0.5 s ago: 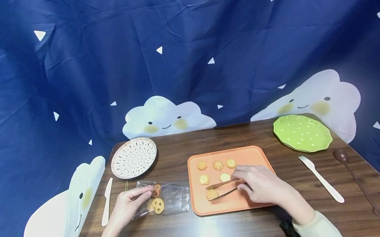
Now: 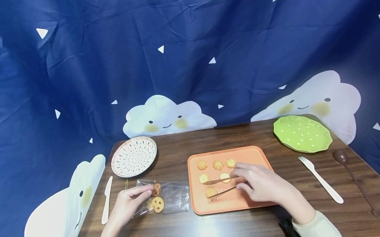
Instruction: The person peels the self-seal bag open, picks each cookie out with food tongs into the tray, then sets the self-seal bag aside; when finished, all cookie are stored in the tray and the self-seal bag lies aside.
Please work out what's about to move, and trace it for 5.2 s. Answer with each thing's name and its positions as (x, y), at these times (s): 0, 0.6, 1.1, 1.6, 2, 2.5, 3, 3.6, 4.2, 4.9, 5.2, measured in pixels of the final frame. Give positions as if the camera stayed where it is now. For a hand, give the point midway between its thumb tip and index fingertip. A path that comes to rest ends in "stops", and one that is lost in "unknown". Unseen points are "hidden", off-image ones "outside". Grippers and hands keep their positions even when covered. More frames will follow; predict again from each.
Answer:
brown wooden food tongs: (227, 185) (194, 186) (177, 195) (175, 196) (182, 189) (218, 177) (238, 178) (246, 181) (222, 181) (181, 193) (173, 198)
round smiley-face cookie: (157, 204) (157, 204) (157, 204) (158, 202) (163, 194) (199, 182) (221, 184) (222, 193) stops
right hand: (238, 182) (204, 183) (187, 191) (188, 192) (195, 186) (228, 175) (250, 176) (258, 178) (231, 178) (192, 188) (183, 195)

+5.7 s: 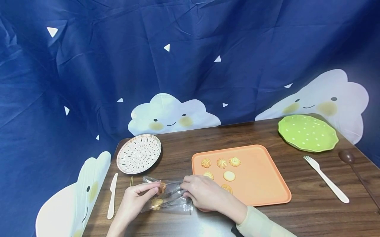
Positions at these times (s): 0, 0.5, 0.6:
brown wooden food tongs: (175, 196) (183, 189) (185, 188)
ridged flower-shaped cookie: (157, 203) (164, 197) (166, 197)
right hand: (188, 193) (193, 185) (195, 184)

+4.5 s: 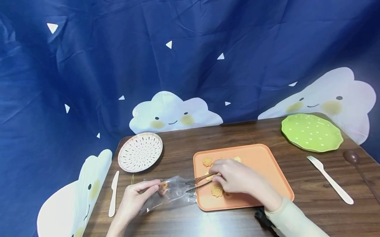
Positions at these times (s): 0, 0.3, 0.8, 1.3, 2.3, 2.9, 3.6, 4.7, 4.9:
brown wooden food tongs: (203, 181) (194, 183) (181, 190) (178, 191) (192, 182) (185, 194) (187, 190) (268, 187) (269, 188)
brown pretzel-shaped cookie: (163, 188) (163, 188) (163, 188) (159, 191) (169, 201) (168, 202) (170, 198) (244, 190) (243, 189)
right hand: (216, 177) (205, 180) (190, 185) (188, 187) (205, 179) (196, 189) (197, 184) (282, 185) (283, 187)

